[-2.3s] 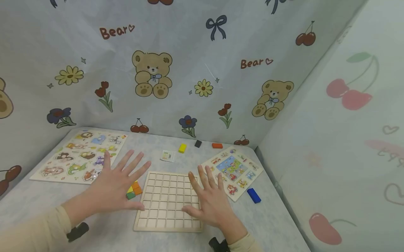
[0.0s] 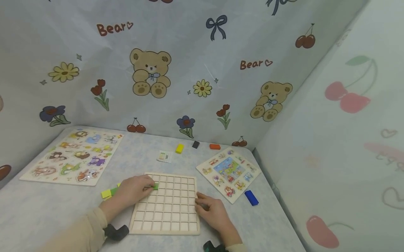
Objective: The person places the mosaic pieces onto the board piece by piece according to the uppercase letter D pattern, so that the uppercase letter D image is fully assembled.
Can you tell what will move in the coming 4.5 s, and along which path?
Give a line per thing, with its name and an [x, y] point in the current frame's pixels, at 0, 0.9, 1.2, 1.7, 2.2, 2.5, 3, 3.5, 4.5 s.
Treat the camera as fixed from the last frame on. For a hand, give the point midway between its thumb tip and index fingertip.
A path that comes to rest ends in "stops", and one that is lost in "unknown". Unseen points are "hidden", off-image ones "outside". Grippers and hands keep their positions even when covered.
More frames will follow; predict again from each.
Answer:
yellow square tile: [129, 181] [129, 181] [129, 181] [128, 180] [151, 189] stops
left hand: [157, 189] [131, 169] [127, 179] [131, 182] [152, 186] [156, 186] [156, 190] [133, 172] [122, 185]

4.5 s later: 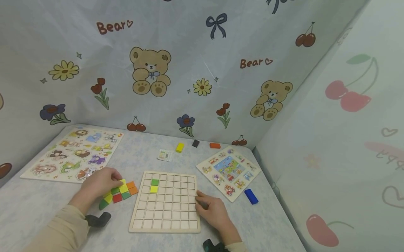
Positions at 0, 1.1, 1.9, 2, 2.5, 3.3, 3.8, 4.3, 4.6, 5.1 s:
yellow square tile: [122, 182] [153, 196] stops
yellow square tile: [124, 189] [124, 189] [124, 189] [124, 189] [124, 189] [127, 184] [150, 201] [151, 205] stops
left hand: [122, 184] [155, 192] [144, 180] [138, 175] [124, 187] [128, 184] [151, 199] [153, 204] [150, 195] [131, 182]

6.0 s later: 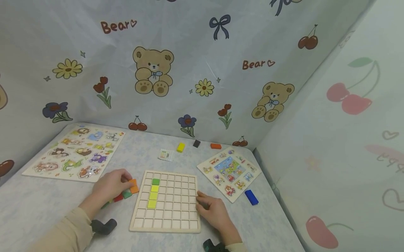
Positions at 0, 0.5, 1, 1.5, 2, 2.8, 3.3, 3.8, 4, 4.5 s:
orange square tile: [133, 183] [146, 197] [151, 210] stops
green square tile: [116, 188] [116, 188] [116, 188] [116, 188] hidden hidden [116, 188] [121, 186] [133, 183] [157, 184]
left hand: [133, 184] [148, 195] [153, 209] [150, 201] [135, 189] [132, 187] [118, 189] [123, 187] [136, 186] [160, 187]

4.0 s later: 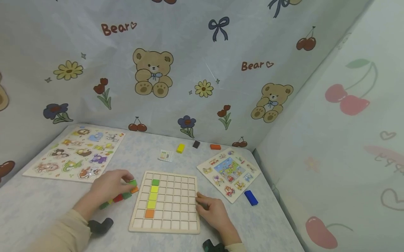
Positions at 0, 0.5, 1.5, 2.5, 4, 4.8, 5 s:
green square tile: [133, 183] [157, 185] [163, 184] stops
yellow square tile: [107, 191] [107, 191] [107, 191] [107, 191] [161, 185] [172, 185] [173, 185]
left hand: [136, 186] [159, 188] [165, 187] [120, 182] [162, 188] [173, 186] [172, 186]

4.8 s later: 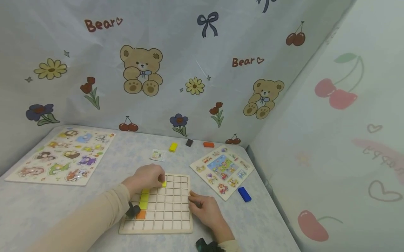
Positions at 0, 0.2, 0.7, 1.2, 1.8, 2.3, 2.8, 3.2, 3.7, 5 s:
dark green quarter-circle tile: [117, 197] [117, 197] [117, 197] [117, 196] [119, 196] [146, 189] [168, 191] stops
left hand: [164, 186] [164, 185] [136, 181] [119, 199] [120, 199] [148, 193] [170, 193] [172, 194] [169, 191] [115, 199]

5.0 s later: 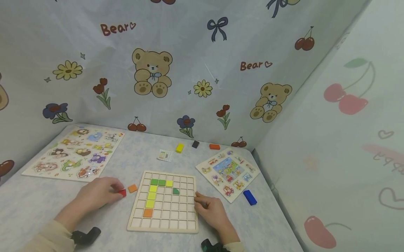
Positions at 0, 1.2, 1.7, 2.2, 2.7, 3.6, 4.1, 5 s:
red square tile: [122, 193] [176, 200] stops
dark green quarter-circle tile: [103, 203] [103, 203] [103, 203] [103, 203] [103, 200] [110, 207] [111, 209] [115, 210]
yellow quarter-circle tile: [109, 198] [109, 198] [109, 198] [109, 198] [109, 198] [115, 196] stops
left hand: [124, 196] [177, 202] [177, 201] [132, 186] [107, 201] [115, 210] [118, 210] [121, 211]

